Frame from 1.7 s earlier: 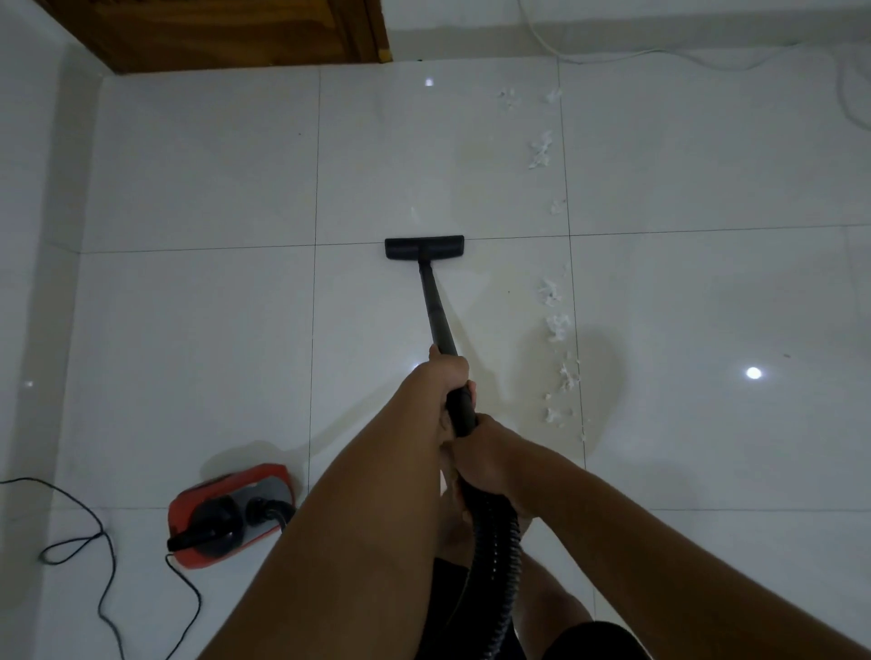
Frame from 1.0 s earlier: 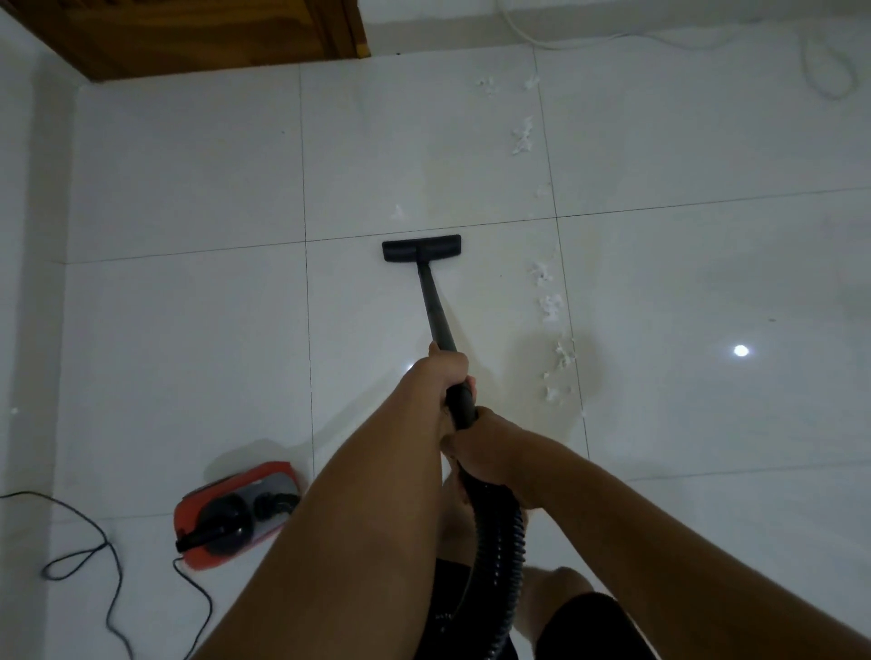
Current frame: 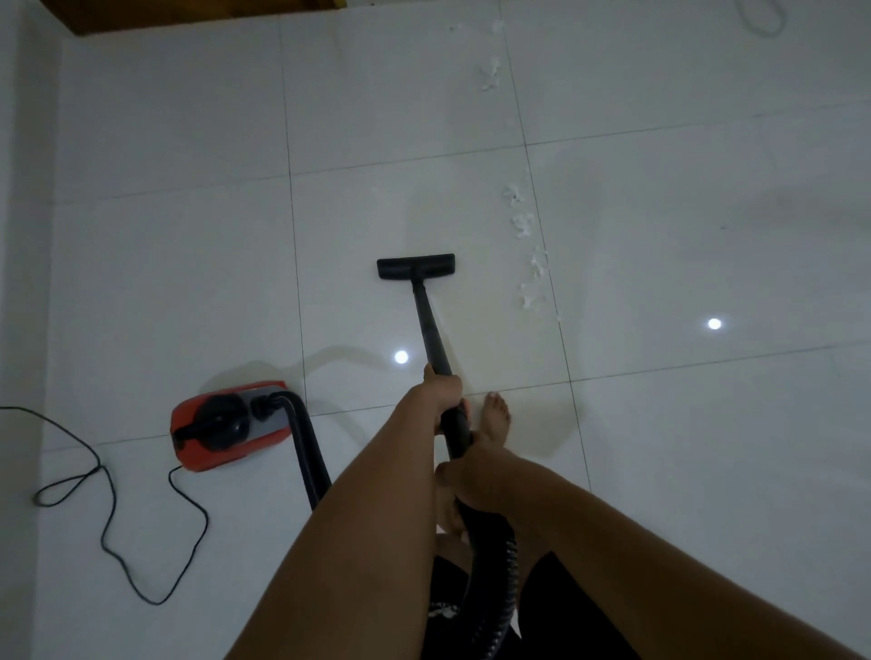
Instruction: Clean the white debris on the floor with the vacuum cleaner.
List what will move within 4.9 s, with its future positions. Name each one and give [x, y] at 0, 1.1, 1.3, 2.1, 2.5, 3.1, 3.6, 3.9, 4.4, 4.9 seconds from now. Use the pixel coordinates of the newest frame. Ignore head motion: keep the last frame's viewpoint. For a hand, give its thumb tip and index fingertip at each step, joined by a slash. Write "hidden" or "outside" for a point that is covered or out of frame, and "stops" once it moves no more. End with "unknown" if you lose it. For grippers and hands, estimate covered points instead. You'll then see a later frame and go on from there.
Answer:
black vacuum wand with floor head and hose: [437, 357] [398, 438] [380, 445] [349, 513] [345, 507] [346, 490] [385, 446] [421, 432] [459, 412] [445, 450]
left hand: [456, 389]/[447, 374] [410, 462]/[403, 455] [389, 464]/[391, 435] [359, 522]/[369, 482] [357, 518]/[367, 481] [351, 502]/[366, 469] [385, 462]/[398, 427] [420, 445]/[430, 413] [458, 425]/[463, 393] [441, 466]/[446, 430]
right hand: [448, 461]/[469, 430] [350, 580]/[358, 531] [307, 573]/[331, 512] [239, 601]/[291, 572] [244, 592]/[294, 562] [240, 559]/[299, 538] [290, 516]/[331, 496] [336, 500]/[384, 478] [381, 471]/[424, 453] [356, 528]/[409, 499]

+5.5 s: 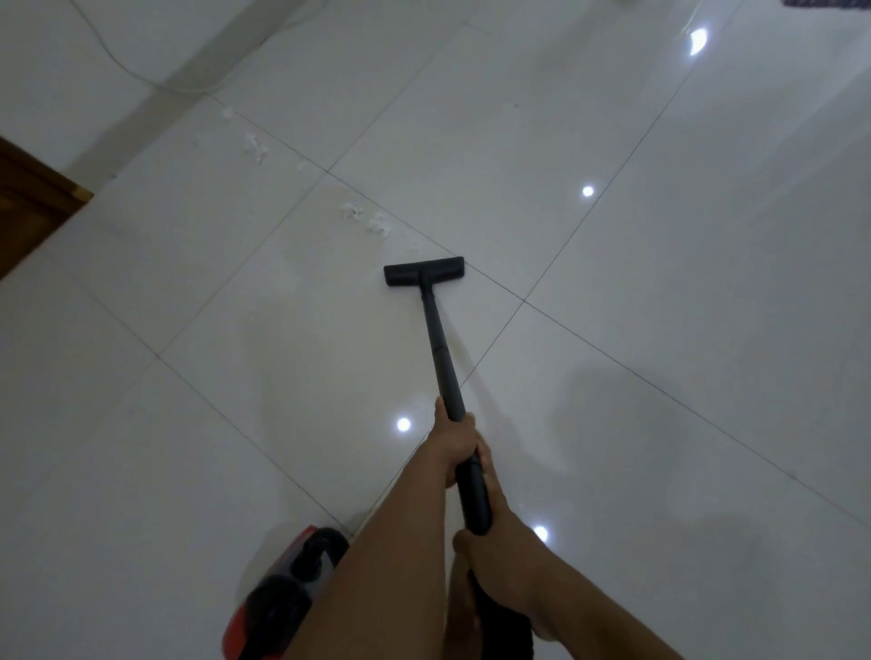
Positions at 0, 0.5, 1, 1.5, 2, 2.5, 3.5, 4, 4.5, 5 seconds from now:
black vacuum wand with floor head and hose: [452, 401] [442, 321] [452, 273] [482, 241] [446, 205] [410, 175] [443, 179] [418, 152] [359, 122] [322, 111]
left hand: [471, 421]/[452, 400] [462, 343]/[440, 330] [472, 295]/[449, 294] [500, 261]/[466, 264] [467, 224]/[442, 231] [434, 194]/[409, 202] [460, 197]/[436, 208] [437, 171]/[413, 184] [380, 139]/[360, 152] [345, 127]/[326, 140]
right hand: [450, 544]/[478, 450] [465, 424]/[475, 376] [484, 351]/[477, 313] [531, 291]/[521, 270] [507, 247]/[490, 228] [460, 203]/[452, 192] [498, 192]/[488, 194] [478, 156]/[457, 144] [399, 121]/[394, 118] [358, 108]/[355, 105]

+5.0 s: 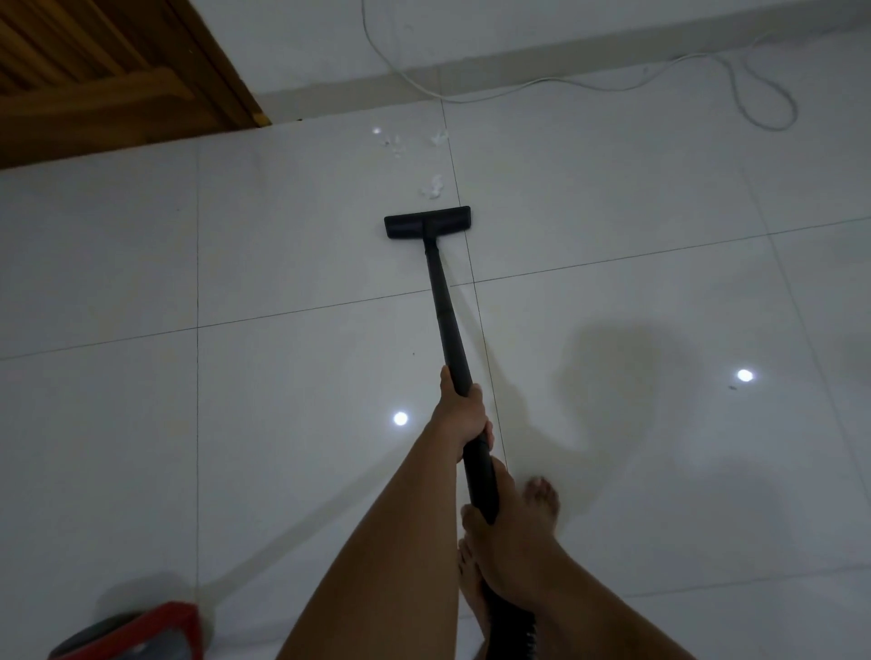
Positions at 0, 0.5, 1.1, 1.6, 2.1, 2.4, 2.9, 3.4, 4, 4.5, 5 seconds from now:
black vacuum wand with floor head and hose: [459, 376] [445, 301] [415, 254] [411, 241] [417, 204] [417, 177] [412, 145] [409, 144] [413, 151] [416, 144] [413, 203]
left hand: [477, 390]/[453, 365] [461, 319]/[433, 301] [433, 279]/[411, 264] [430, 270]/[412, 256] [436, 235]/[413, 224] [434, 205]/[414, 196] [429, 177]/[409, 169] [427, 175]/[410, 169] [430, 180]/[418, 177] [431, 177]/[419, 173] [436, 247]/[420, 239]
right hand: [471, 494]/[486, 443] [450, 398]/[467, 358] [405, 338]/[427, 306] [395, 334]/[424, 278] [413, 273]/[427, 252] [406, 243]/[427, 212] [399, 205]/[419, 181] [391, 205]/[409, 183] [398, 213]/[416, 192] [404, 204]/[418, 184] [413, 273]/[415, 250]

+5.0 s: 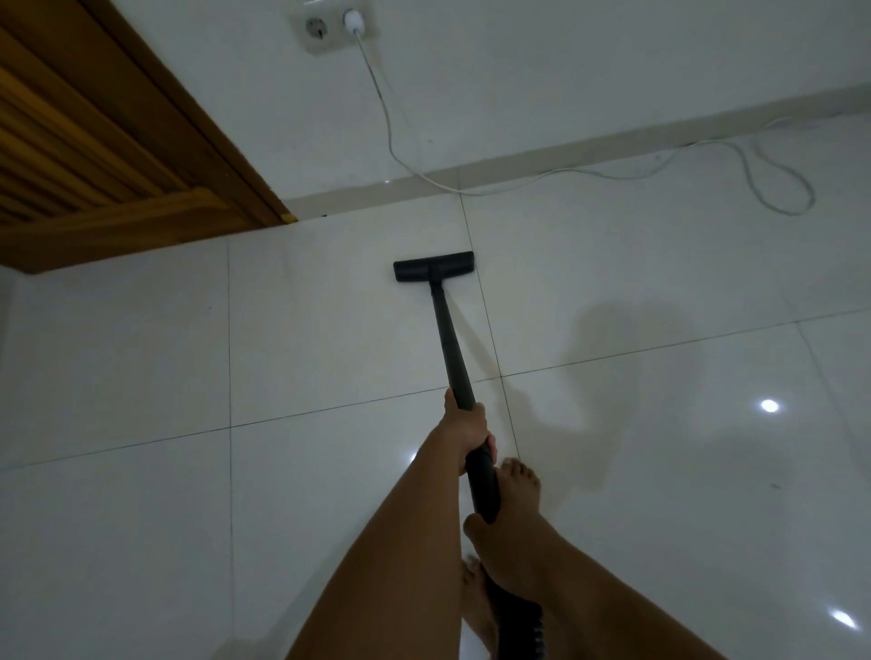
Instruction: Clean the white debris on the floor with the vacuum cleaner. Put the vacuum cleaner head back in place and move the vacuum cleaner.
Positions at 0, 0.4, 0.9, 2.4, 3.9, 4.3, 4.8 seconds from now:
black vacuum wand with floor head and hose: [460, 385] [461, 425] [435, 332] [433, 512] outside outside outside
left hand: [480, 411]/[461, 393] [480, 445]/[458, 422] [454, 351]/[439, 340] [452, 522]/[433, 489] outside outside outside
right hand: [476, 506]/[474, 469] [480, 572]/[483, 519] [440, 428]/[450, 388] outside/[440, 622] outside outside outside

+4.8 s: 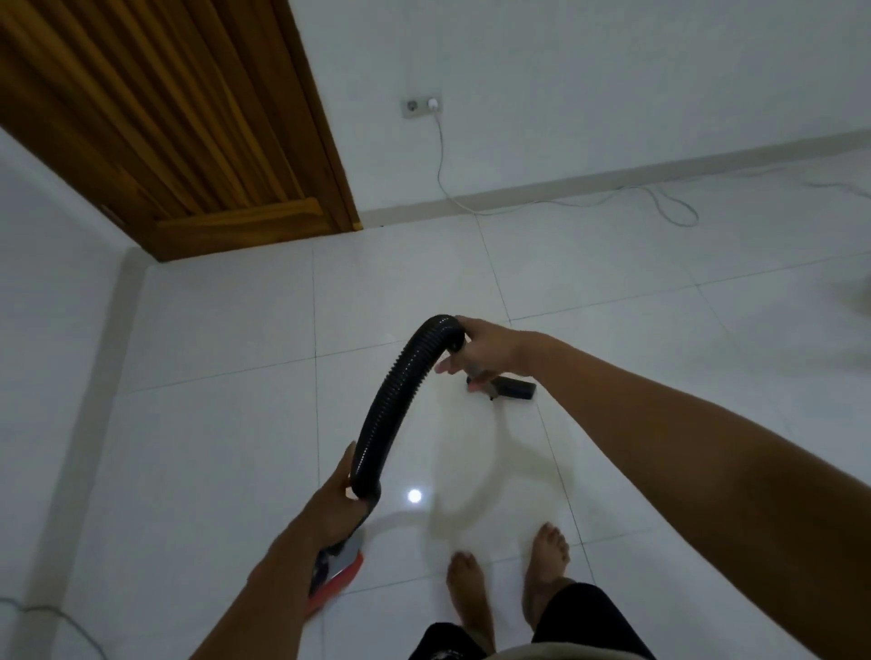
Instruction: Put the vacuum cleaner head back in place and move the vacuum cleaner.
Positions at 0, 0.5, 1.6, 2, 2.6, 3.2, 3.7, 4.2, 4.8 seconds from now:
black vacuum wand with floor head and hose: [463, 354] [427, 380] [318, 430] [332, 414] [342, 428] [339, 458] [337, 485] [318, 501] [300, 505]
left hand: [364, 506]/[357, 456] [410, 472]/[374, 454] [318, 463]/[306, 466] [330, 452]/[315, 429] [344, 435]/[340, 421] [330, 461]/[324, 439] [280, 586]/[267, 579] [297, 595]/[274, 587] [302, 586]/[265, 576]
right hand: [444, 361]/[437, 347] [381, 363]/[399, 346] [297, 483]/[303, 437] [311, 524]/[353, 449] [330, 468]/[339, 453] [332, 496]/[333, 475] [318, 520]/[324, 495] [300, 528]/[307, 514] [286, 533]/[293, 520]

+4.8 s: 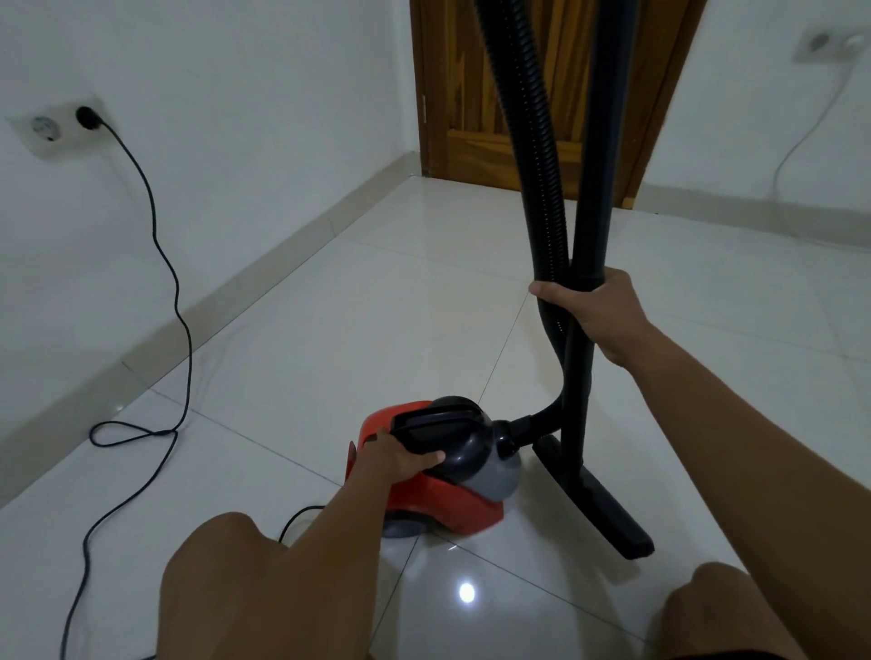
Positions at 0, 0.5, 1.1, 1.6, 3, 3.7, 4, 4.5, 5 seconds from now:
black vacuum wand with floor head and hose: [591, 245] [615, 235] [629, 242] [625, 249] outside outside outside outside [429, 21]
red and black vacuum cleaner canister: [435, 465] [437, 466] [440, 466] [443, 465] [375, 147] [386, 92] [378, 79] [393, 110] [395, 164]
left hand: [450, 449]/[392, 427] [439, 460]/[419, 394] [438, 458]/[419, 408] [459, 448]/[437, 420] outside outside outside [409, 28]/[393, 45] [408, 106]/[397, 116]
right hand: [534, 287]/[549, 282] [554, 286]/[568, 286] [569, 294]/[582, 294] [563, 289]/[579, 289] outside outside outside outside [413, 30]/[419, 27]

